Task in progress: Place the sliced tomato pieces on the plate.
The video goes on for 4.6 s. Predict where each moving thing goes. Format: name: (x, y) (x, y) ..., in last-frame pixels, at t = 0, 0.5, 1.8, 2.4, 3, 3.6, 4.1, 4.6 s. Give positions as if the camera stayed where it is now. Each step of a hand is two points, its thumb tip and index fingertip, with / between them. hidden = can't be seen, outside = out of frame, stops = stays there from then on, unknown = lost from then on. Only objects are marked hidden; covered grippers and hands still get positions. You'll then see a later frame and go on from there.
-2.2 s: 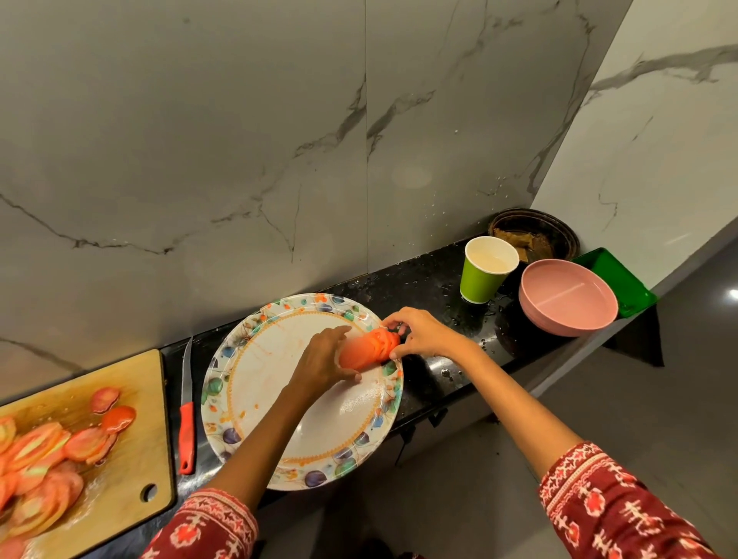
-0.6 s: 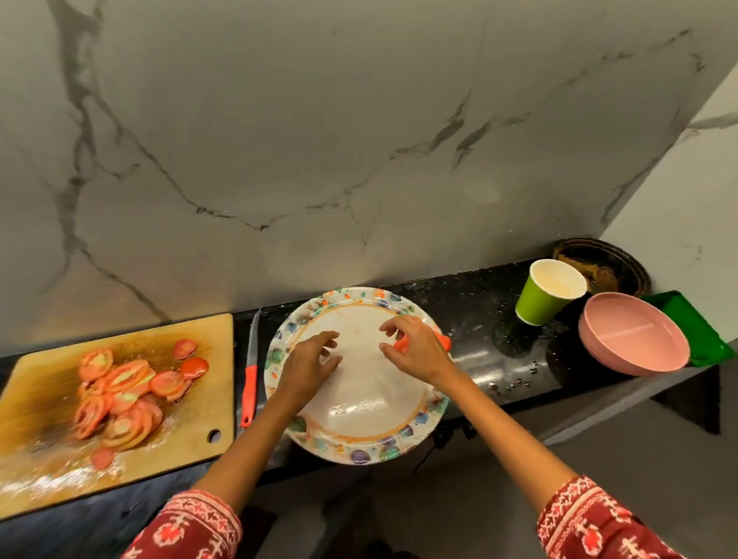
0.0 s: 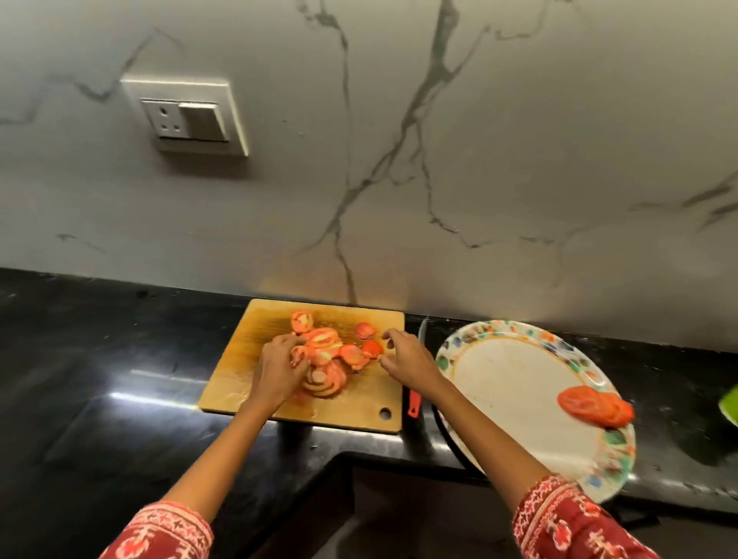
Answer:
oval tomato slice: hidden hidden (278, 324) (272, 329) (274, 326) (287, 320) (445, 347) (510, 373)
round tomato slice: hidden hidden hidden hidden (291, 344) (341, 331) (521, 378) (572, 393)
left hand: (307, 362)/(305, 343) (288, 351)/(289, 333) (281, 332)/(282, 324) (268, 343)/(265, 332) (277, 332)/(264, 311) (278, 321)/(280, 318) (430, 345)/(435, 344) (503, 368)/(504, 367)
right hand: (380, 355)/(382, 336) (367, 338)/(369, 327) (292, 318)/(285, 308) (310, 334)/(305, 326) (297, 355)/(291, 344) (352, 323)/(346, 319) (530, 371)/(527, 365) (591, 386)/(581, 382)

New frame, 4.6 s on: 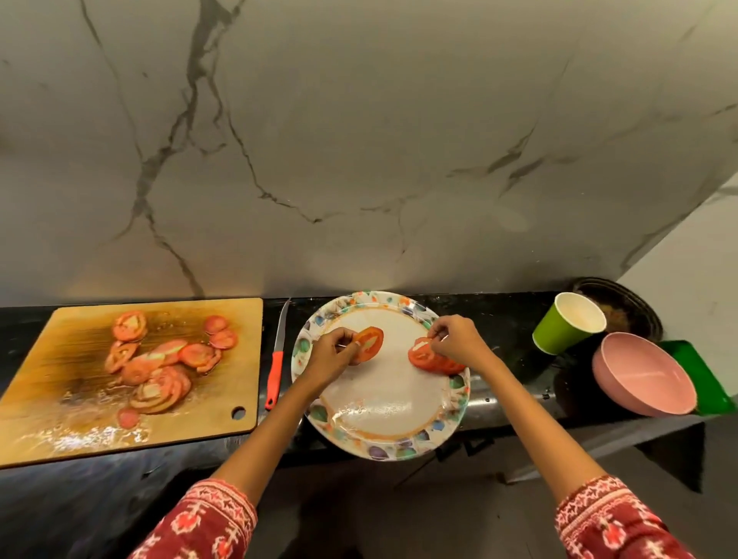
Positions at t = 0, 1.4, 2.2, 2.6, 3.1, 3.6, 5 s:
oval tomato slice: (367, 345) (423, 353) stops
small tomato end piece: (224, 339) (224, 339) (224, 339) (224, 339) (224, 339) (214, 332) (94, 374)
red tomato slice: (197, 355) (197, 355) (197, 355) (197, 355) (197, 355) (197, 355) (181, 359)
left hand: (360, 341)/(361, 340) (428, 367)/(426, 334) (382, 359)/(376, 327) (250, 362)/(251, 335) (111, 373)/(109, 354) (107, 365)/(110, 347) (96, 377)/(86, 373)
right hand: (437, 343)/(429, 341) (466, 338)/(455, 336) (448, 330)/(437, 322) (337, 332)/(328, 329) (226, 330)/(222, 323) (207, 328)/(213, 324) (183, 359)/(181, 347)

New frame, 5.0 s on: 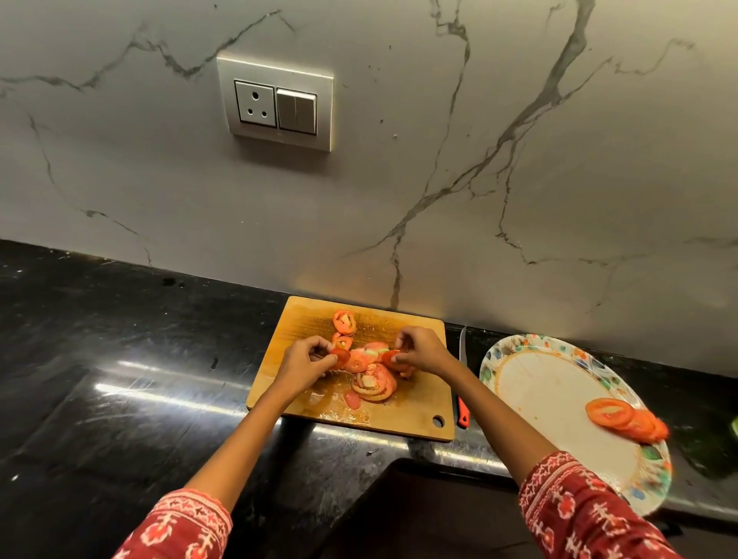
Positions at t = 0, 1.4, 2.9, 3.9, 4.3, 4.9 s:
small tomato end piece: (339, 356) (553, 399) (594, 413) (589, 409) (591, 408) (600, 411)
red tomato slice: (393, 360) (608, 405) (614, 397) (611, 413) (611, 413) hidden
left hand: (337, 359)/(335, 353) (552, 394)/(549, 378) (597, 424)/(588, 381) (596, 420)/(583, 385) (596, 418)/(583, 384) (606, 422)/(592, 389)
right hand: (393, 360)/(398, 350) (616, 400)/(620, 396) (621, 392)/(620, 389) (626, 382)/(622, 388) (626, 383)/(620, 382) (608, 419)/(605, 384)

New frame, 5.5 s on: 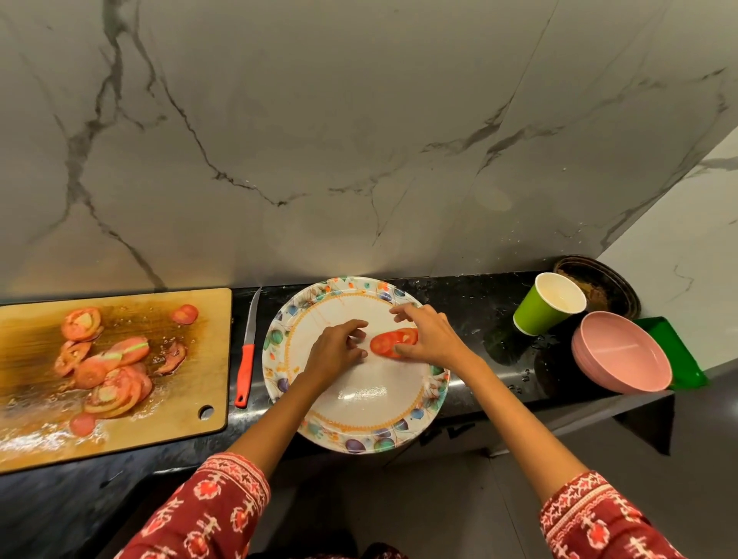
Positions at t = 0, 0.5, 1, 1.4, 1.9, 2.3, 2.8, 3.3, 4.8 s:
thin pale-cored tomato slice: hidden hidden hidden (48, 360) (28, 363) outside (77, 363) (294, 346) (377, 345)
thin tomato slice: hidden hidden hidden hidden hidden (66, 354) (160, 338) (379, 338) (392, 339)
left hand: (365, 349)/(366, 321) (180, 368)/(177, 347) (25, 392)/(26, 368) (56, 365)/(55, 337) (20, 360)/(24, 344) outside (73, 357)/(76, 341) (280, 345)/(293, 334) (376, 357)/(376, 322)
right hand: (391, 344)/(389, 309) (242, 352)/(242, 337) (107, 352)/(122, 339) (96, 343)/(91, 333) (45, 350)/(42, 332) (82, 374)/(81, 353) (167, 336)/(156, 328) (386, 334)/(382, 329) (394, 324)/(390, 314)

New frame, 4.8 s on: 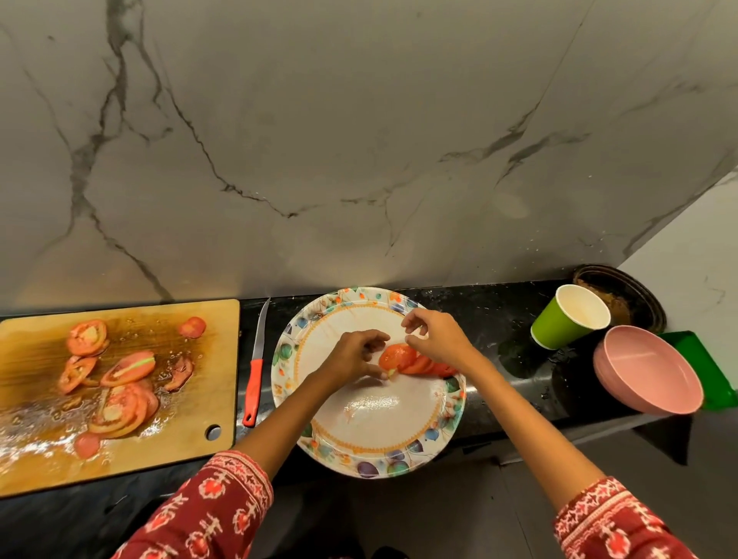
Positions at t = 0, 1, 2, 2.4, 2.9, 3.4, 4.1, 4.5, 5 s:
stack of tomato slices: (423, 363) (415, 363) (417, 357) (420, 358) (424, 359) (419, 361) (395, 374) (432, 377) (432, 377)
left hand: (389, 374)/(388, 336) (394, 375)/(391, 340) (403, 366)/(394, 335) (405, 373)/(395, 336) (400, 372)/(392, 333) (350, 365)/(352, 344) (254, 384)/(263, 358) (342, 366)/(347, 347) (358, 356)/(362, 336)
right hand: (407, 339)/(403, 328) (412, 345)/(403, 337) (409, 373)/(412, 321) (415, 376)/(417, 320) (417, 375)/(426, 319) (409, 357)/(402, 333) (423, 363)/(416, 350) (381, 365)/(371, 343) (414, 341)/(410, 337)

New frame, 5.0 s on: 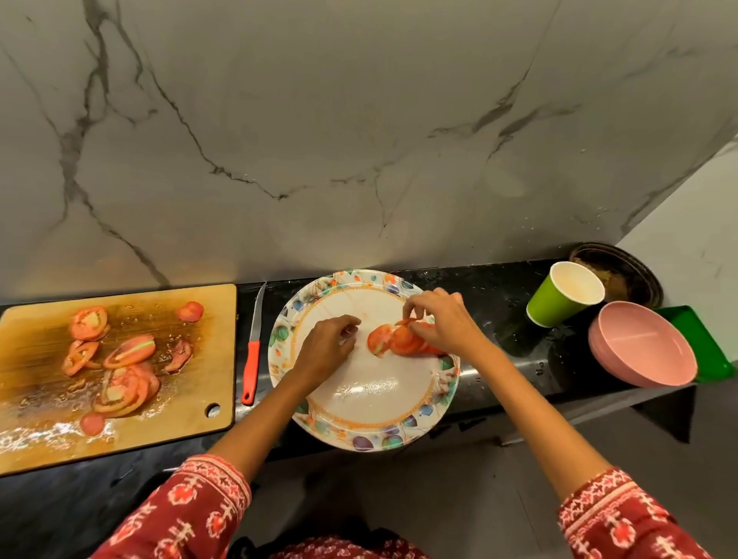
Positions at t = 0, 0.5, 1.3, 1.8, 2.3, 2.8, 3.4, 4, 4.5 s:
thin pale-cored tomato slice: (379, 340) (379, 340) (378, 337) (378, 337) (373, 335) (380, 335) (381, 330) (386, 327) (403, 338)
left hand: (354, 336)/(358, 317) (376, 339)/(373, 322) (362, 343)/(357, 325) (366, 337)/(361, 320) (334, 333)/(336, 316) (383, 352)/(377, 325) (383, 338)/(381, 321) (376, 326)/(376, 319) (395, 350)/(388, 330)
right hand: (409, 320)/(405, 316) (408, 320)/(400, 315) (397, 319)/(397, 313) (395, 324)/(391, 320) (370, 327)/(364, 327) (382, 334)/(374, 326) (381, 324)/(378, 310) (397, 321)/(394, 311) (418, 321)/(406, 331)

